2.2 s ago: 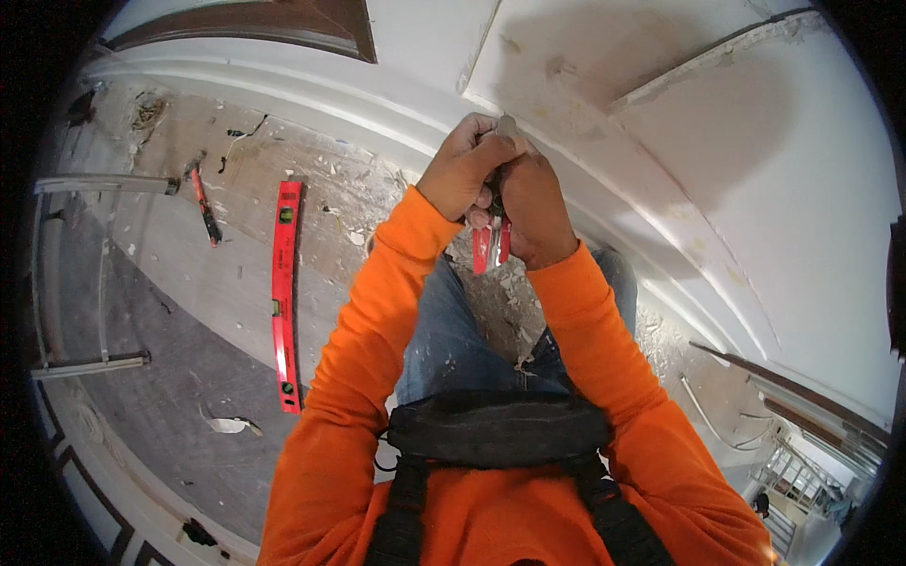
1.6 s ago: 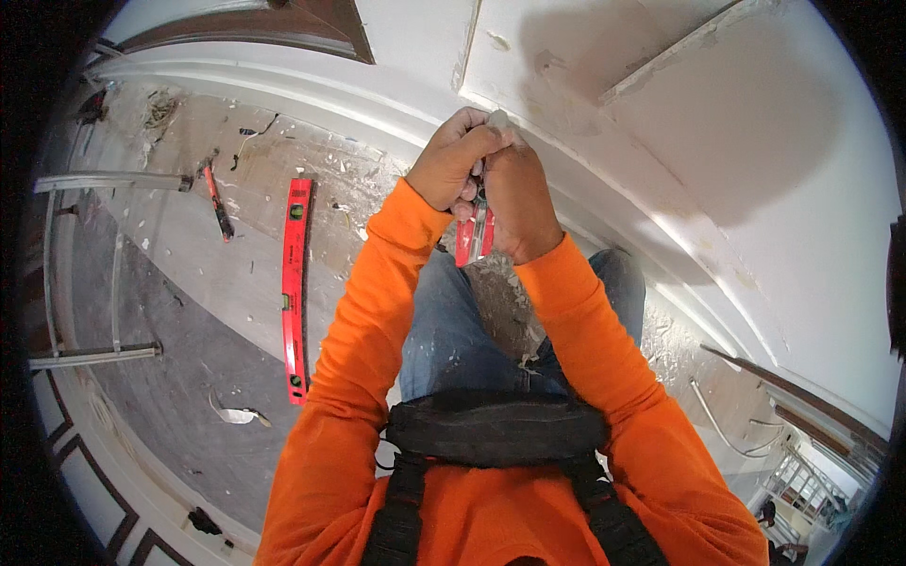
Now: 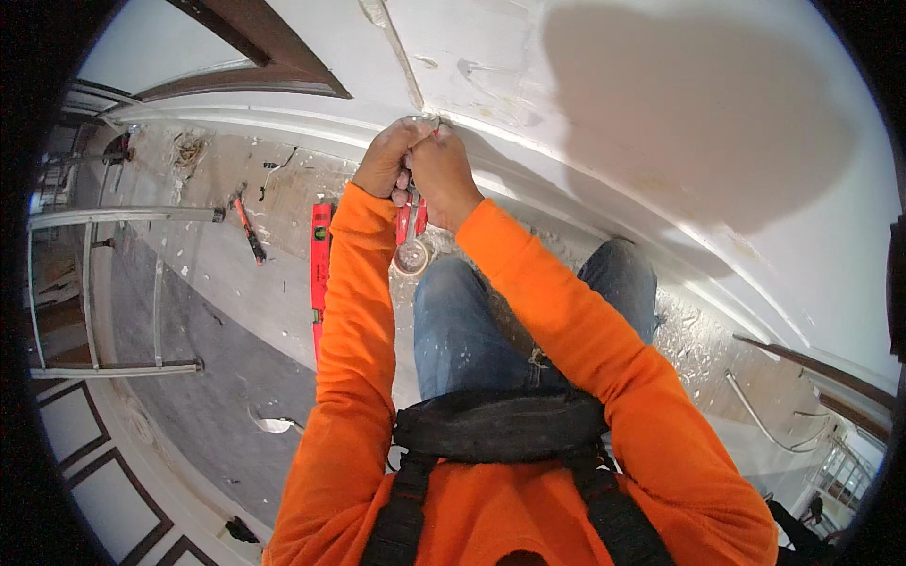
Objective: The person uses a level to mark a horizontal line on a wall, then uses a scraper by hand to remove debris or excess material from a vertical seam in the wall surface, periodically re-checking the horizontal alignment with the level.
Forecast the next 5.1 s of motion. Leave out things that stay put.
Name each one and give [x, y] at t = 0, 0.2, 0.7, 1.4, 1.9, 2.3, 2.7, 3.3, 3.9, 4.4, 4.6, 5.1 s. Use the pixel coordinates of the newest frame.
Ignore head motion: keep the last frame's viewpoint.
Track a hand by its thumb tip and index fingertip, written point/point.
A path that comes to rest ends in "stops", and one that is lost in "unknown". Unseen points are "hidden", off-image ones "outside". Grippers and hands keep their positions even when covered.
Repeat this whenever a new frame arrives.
red utility knife: [416, 187] [412, 190] [428, 179] [400, 179] [420, 178] [443, 193] [436, 178] [628, 313] [571, 267] [415, 179] stops
left hand: [412, 126]/[425, 137] [419, 132]/[428, 139] [419, 119]/[422, 136] [392, 134]/[411, 138] [400, 129]/[419, 131] [402, 152]/[419, 149] [403, 132]/[403, 133] [473, 151]/[444, 109] [524, 252]/[524, 240] [444, 282]/[439, 280] [453, 274]/[449, 269] [465, 284]/[460, 280]
right hand: [410, 131]/[405, 143] [413, 135]/[406, 146] [417, 128]/[415, 148] [419, 125]/[399, 142] [422, 118]/[405, 138] [449, 128]/[435, 153] [442, 122]/[431, 144] [658, 267]/[639, 282] [586, 210]/[557, 225] [402, 133]/[400, 144] [419, 125]/[416, 141] [419, 123]/[419, 151]

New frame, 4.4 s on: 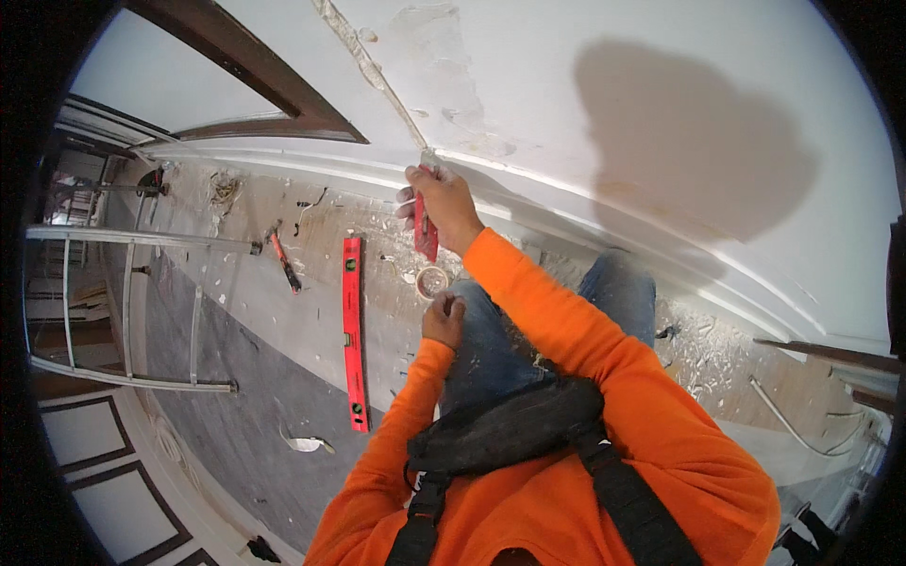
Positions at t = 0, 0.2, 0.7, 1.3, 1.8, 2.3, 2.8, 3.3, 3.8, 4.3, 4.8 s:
red utility knife: [425, 208] [431, 208] [429, 211] [422, 211] [420, 220] [532, 247] [545, 248] [520, 244] [465, 233] [500, 237] [453, 237]
left hand: [461, 301]/[457, 301] [469, 294]/[466, 291] [481, 304]/[477, 301] [482, 303]/[477, 299] [480, 303]/[476, 300] [480, 303]/[478, 300] [481, 303]/[478, 298] [476, 247]/[486, 248] [470, 183]/[487, 182] [516, 189]/[530, 188] [484, 183]/[498, 180]
right hand: [411, 170]/[411, 180] [424, 163]/[423, 176] [424, 161]/[426, 185] [417, 164]/[413, 184] [418, 168]/[416, 192] [524, 185]/[518, 209] [543, 190]/[535, 214] [535, 193]/[514, 201] [474, 188]/[465, 195] [511, 188]/[502, 190] [476, 185]/[472, 186]

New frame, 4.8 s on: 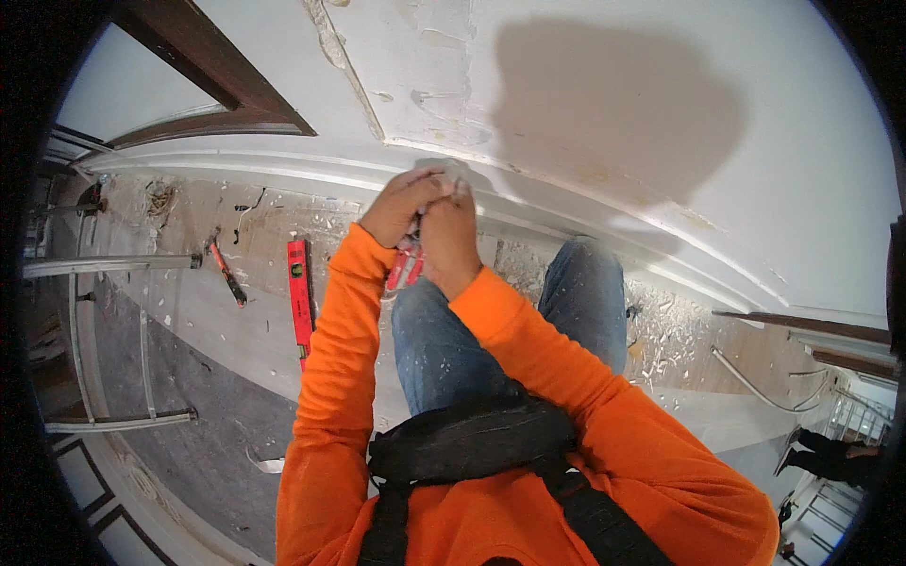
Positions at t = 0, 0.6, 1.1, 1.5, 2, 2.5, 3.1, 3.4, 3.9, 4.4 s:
red utility knife: [416, 236] [427, 224] [414, 228] [445, 229] [552, 299] [694, 338] [649, 326] [639, 344] [633, 353] [631, 351]
left hand: [451, 175]/[462, 171] [456, 173]/[469, 176] [440, 174]/[449, 177] [471, 175]/[477, 173] [452, 180]/[406, 140] [571, 245]/[568, 210] [522, 174]/[490, 190] [492, 161]/[487, 176] [400, 181]/[390, 182] [481, 180]/[439, 137]
right hand: [440, 177]/[434, 178] [445, 174]/[437, 172] [417, 179]/[412, 174] [463, 176]/[457, 177] [554, 243]/[545, 257] [717, 299]/[698, 299] [666, 279]/[649, 285] [653, 300]/[643, 306] [642, 313]/[634, 320] [637, 310]/[630, 317]

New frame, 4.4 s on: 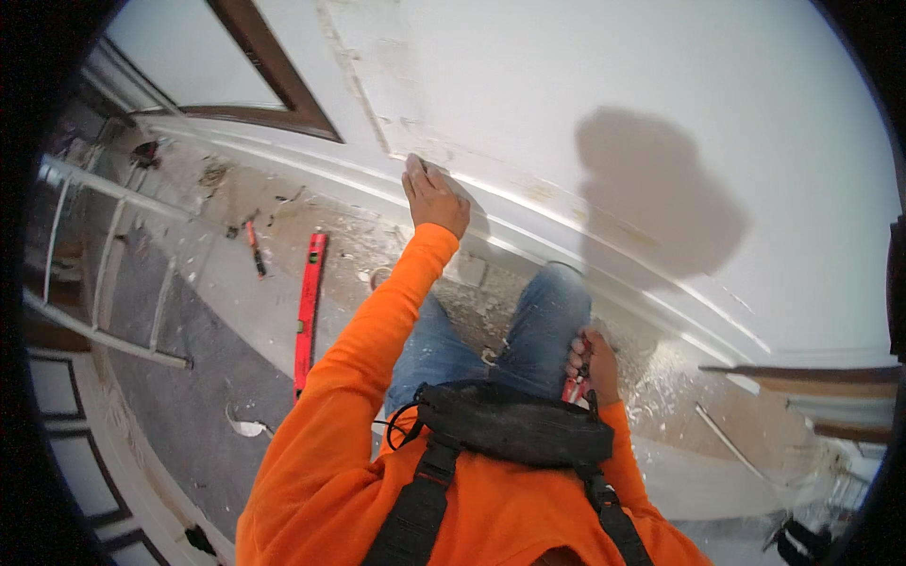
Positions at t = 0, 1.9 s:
red spirit level: [307, 317] [310, 293]
left hand: [462, 197]/[432, 158] [307, 349]/[301, 346]
right hand: [590, 329]/[583, 335] [627, 279]/[639, 287]

